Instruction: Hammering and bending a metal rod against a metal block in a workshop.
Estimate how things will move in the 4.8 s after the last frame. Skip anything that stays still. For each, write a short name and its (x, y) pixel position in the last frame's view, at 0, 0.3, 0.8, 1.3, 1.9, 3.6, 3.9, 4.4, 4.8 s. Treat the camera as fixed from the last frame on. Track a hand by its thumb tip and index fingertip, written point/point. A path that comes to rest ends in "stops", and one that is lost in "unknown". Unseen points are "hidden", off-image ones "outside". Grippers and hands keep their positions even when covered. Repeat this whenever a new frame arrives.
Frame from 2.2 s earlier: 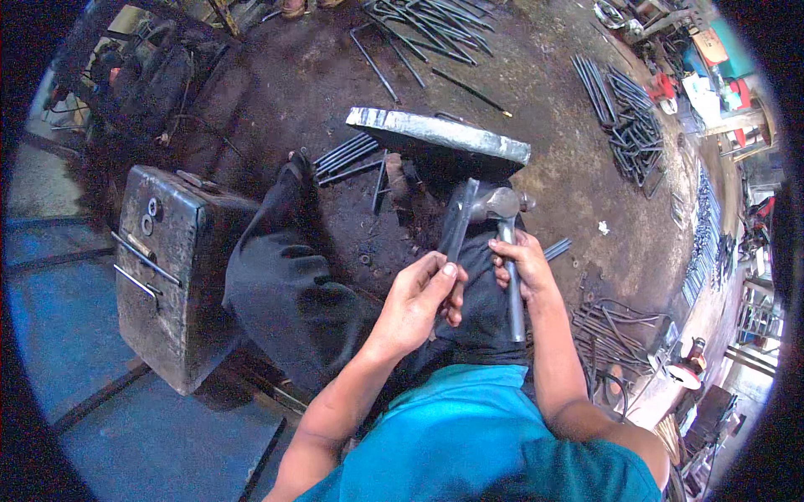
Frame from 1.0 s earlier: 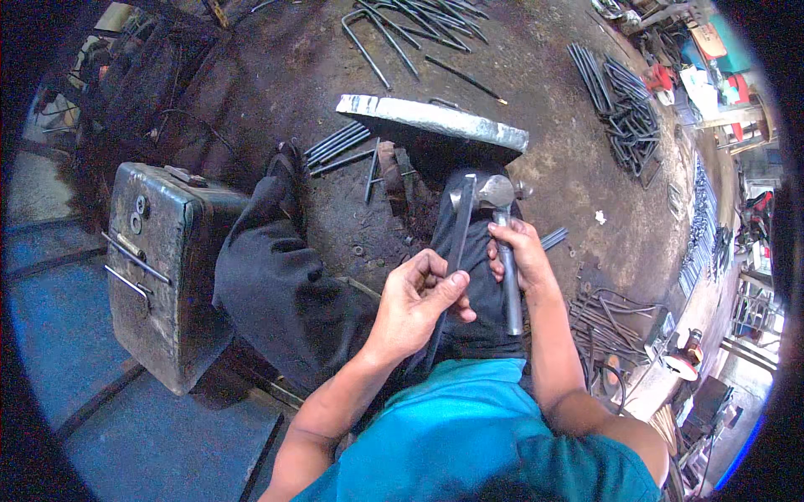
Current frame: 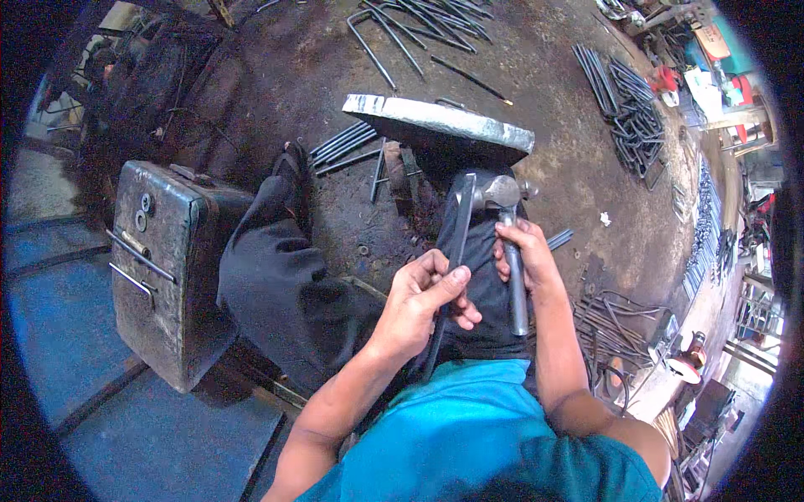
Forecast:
straight steel rod: (452, 272) (446, 274) (442, 283) (434, 298) (420, 282) (375, 182) (388, 185) (396, 186) (405, 186)
ball-peen hammer with metal handle: (510, 242) (510, 242) (511, 242) (514, 240) (521, 240) (532, 235) (606, 117) (491, 137) hidden
left hand: (464, 269)/(445, 280) (454, 261)/(459, 275) (433, 249)/(457, 281) (423, 245)/(449, 262) (420, 237)/(431, 252) (404, 167)/(393, 165) (421, 170)/(403, 173) (432, 172)/(410, 185) (436, 166)/(419, 182)
right hand: (500, 225)/(501, 229) (501, 225)/(501, 230) (501, 225)/(502, 230) (513, 220)/(504, 231) (517, 223)/(507, 233) (522, 227)/(527, 233) (583, 147)/(586, 120) (467, 145)/(482, 140) unknown

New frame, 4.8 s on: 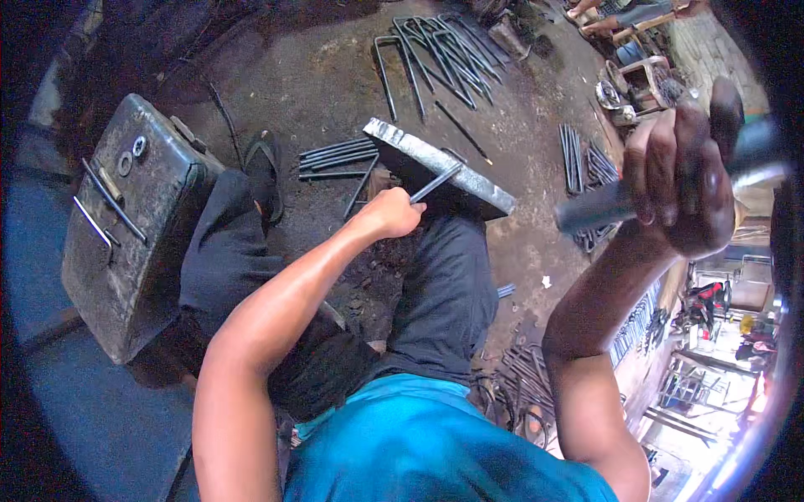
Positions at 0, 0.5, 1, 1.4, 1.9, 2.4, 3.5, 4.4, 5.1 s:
straight steel rod: (392, 216) (389, 234) (393, 230) (398, 238) (404, 235) (400, 233) (407, 237) (407, 240) (404, 230)
ball-peen hammer with metal handle: (722, 161) (575, 138) (482, 196) (735, 181) (558, 173) (487, 198) (741, 196) (495, 206) (496, 214)
left hand: (425, 206)/(404, 215) (425, 228)/(400, 232) (437, 210)/(417, 228) (437, 210)/(418, 230) (444, 207)/(426, 225) (445, 203)/(425, 222) (444, 211)/(428, 223) (444, 215)/(431, 226) (437, 206)/(422, 232)
right hand: (689, 163)/(682, 83) (554, 135)/(558, 145) (472, 201)/(483, 200) (706, 164)/(685, 151) (539, 165)/(546, 171) (475, 198)/(489, 199) (721, 175)/(702, 149) (485, 210)/(494, 213) (472, 213)/(484, 216)

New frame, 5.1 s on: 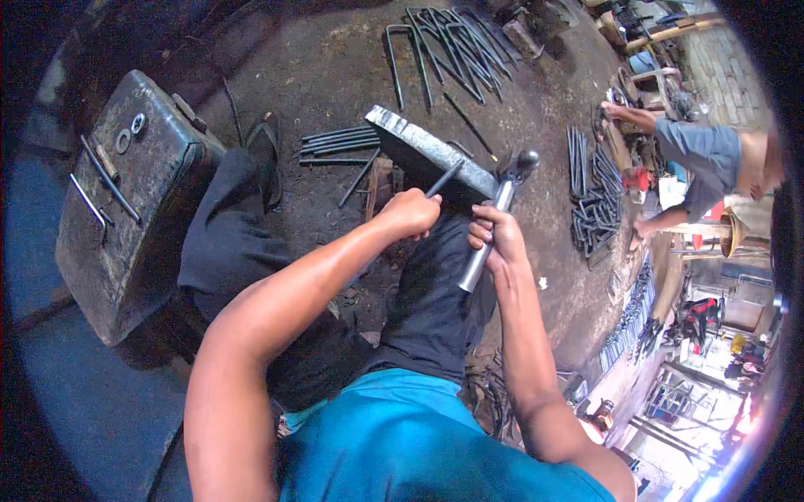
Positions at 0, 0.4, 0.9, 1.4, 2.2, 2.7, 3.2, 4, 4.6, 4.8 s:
straight steel rod: (404, 221) (402, 225) (408, 227) (409, 229) (402, 239) (402, 233) (408, 219) (394, 220) (401, 223) (400, 224)
ball-peen hammer with metal handle: (500, 211) (489, 208) (572, 195) (500, 207) (508, 208) (607, 190) (707, 178) (691, 183) (722, 189) (571, 176)
left hand: (440, 198)/(423, 224) (442, 196)/(422, 214) (447, 220)/(428, 220) (450, 224)/(433, 219) (446, 226)/(425, 230) (437, 218)/(419, 219) (433, 214)/(427, 209) (420, 214)/(412, 210) stops
right hand: (475, 208)/(488, 212) (461, 209)/(472, 212) (556, 190)/(560, 193) (484, 219)/(491, 212) (493, 208)/(503, 208) (560, 204)/(580, 182) (673, 178)/(668, 143) (656, 230)/(631, 170) (710, 218)/(683, 182) (529, 203)/(534, 195)

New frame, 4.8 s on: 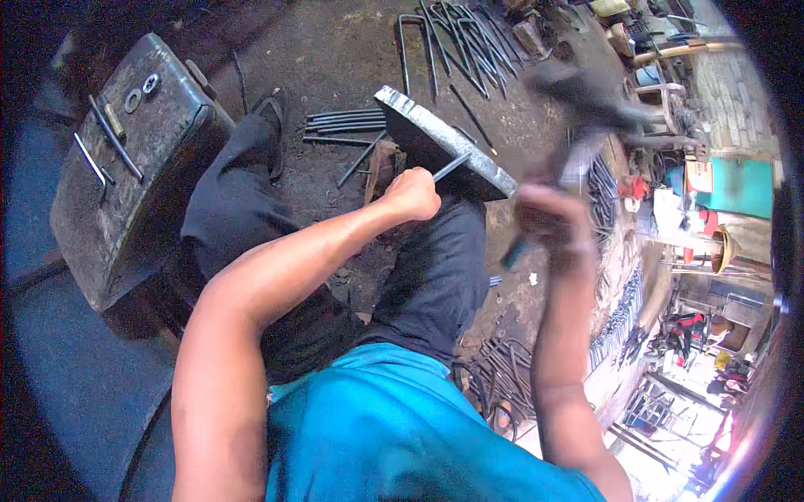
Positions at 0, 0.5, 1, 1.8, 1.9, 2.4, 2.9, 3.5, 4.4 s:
straight steel rod: (402, 205) (403, 200) (407, 203) (415, 210) (404, 210) (407, 217) (408, 214) (415, 219) (390, 214)
ball-peen hammer with metal handle: (572, 167) (704, 164) (592, 181) (609, 190) (683, 193) (551, 157) (501, 182) (514, 184) (489, 191)
left hand: (426, 197)/(419, 193) (429, 187)/(422, 183) (433, 190)/(424, 186) (444, 194)/(433, 200) (431, 189)/(426, 195) (441, 195)/(434, 203) (442, 198)/(436, 203) (450, 200)/(447, 207) (418, 205)/(414, 210)
right hand: (531, 189)/(535, 182) (659, 175)/(665, 127) (567, 203)/(572, 193) (577, 213)/(584, 203) (651, 208)/(650, 167) (522, 169)/(543, 178) (474, 195)/(489, 191) (486, 204)/(494, 193) (467, 202)/(481, 197)

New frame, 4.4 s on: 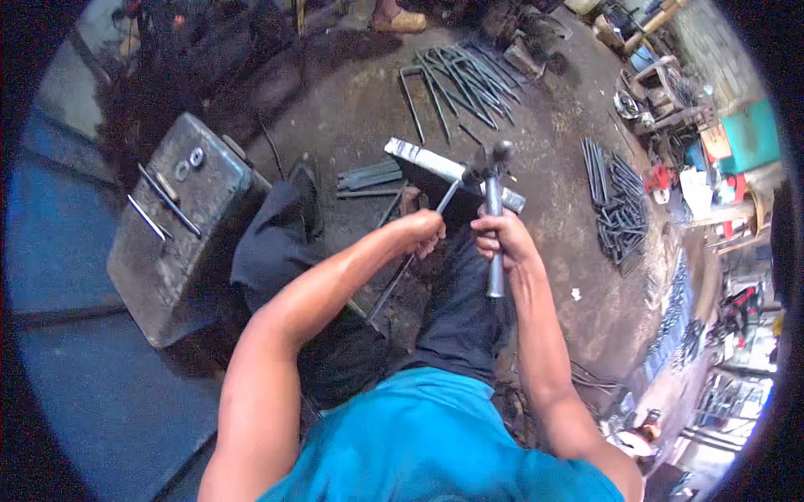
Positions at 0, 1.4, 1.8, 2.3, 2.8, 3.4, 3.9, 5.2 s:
straight steel rod: (417, 250) (429, 265) (427, 271) (426, 271) (398, 211) (402, 196) (403, 197) (392, 232)
ball-peen hammer with metal handle: (494, 210) (496, 268) (490, 264) (487, 261) (484, 262) (481, 266) (480, 269) (473, 257)
left hand: (441, 238)/(438, 243) (447, 238)/(444, 264) (446, 253)/(433, 261) (443, 242)/(440, 264) (338, 182)/(359, 182) (311, 179)/(332, 178) (311, 175)/(333, 179) (362, 200)/(363, 202)
right hand: (476, 224)/(489, 217) (492, 269)/(490, 268) (489, 263)/(484, 262) (484, 260)/(477, 258) (481, 261)/(475, 259) (480, 261)/(471, 257) (465, 283)/(460, 276) (477, 224)/(417, 225)

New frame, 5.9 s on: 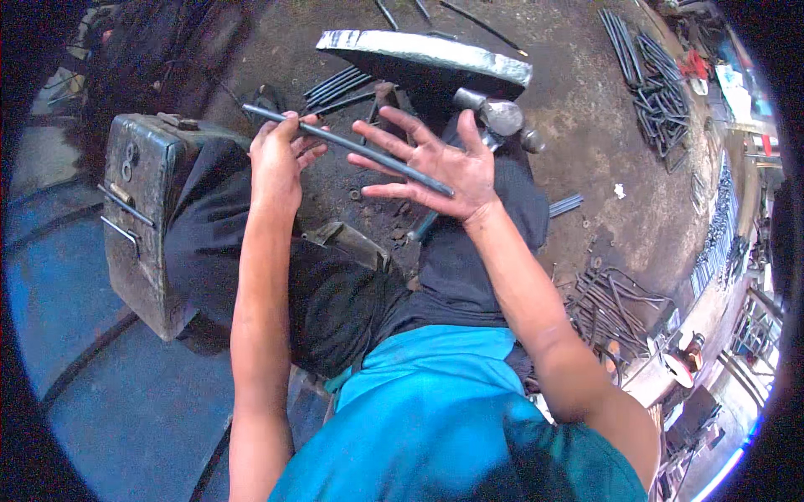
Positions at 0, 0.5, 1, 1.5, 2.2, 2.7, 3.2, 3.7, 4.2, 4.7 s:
straight steel rod: (350, 144) (349, 141) (344, 141) (317, 153) (321, 156) (320, 144) (331, 125) (350, 117) (356, 114) (346, 107)
ball-peen hammer with metal handle: (471, 161) (471, 161) (471, 161) (474, 162) (503, 163) (501, 153) stops
left hand: (292, 116)/(298, 114) (295, 118)/(294, 114) (289, 118)/(288, 114) (262, 120)/(266, 116) (259, 125)/(268, 124) (254, 95)/(265, 97) (313, 59)/(317, 62) (324, 71)/(328, 63) (331, 67)/(322, 60) (311, 56)/(299, 53)
right hand: (478, 106)/(385, 110) (477, 104)/(390, 108) (468, 103)/(398, 110) (412, 233)/(414, 219) (479, 250)/(489, 246) (444, 153)/(402, 194) (374, 122)/(300, 176) (394, 108)/(316, 159) (399, 106)/(321, 154) (401, 105)/(324, 150)

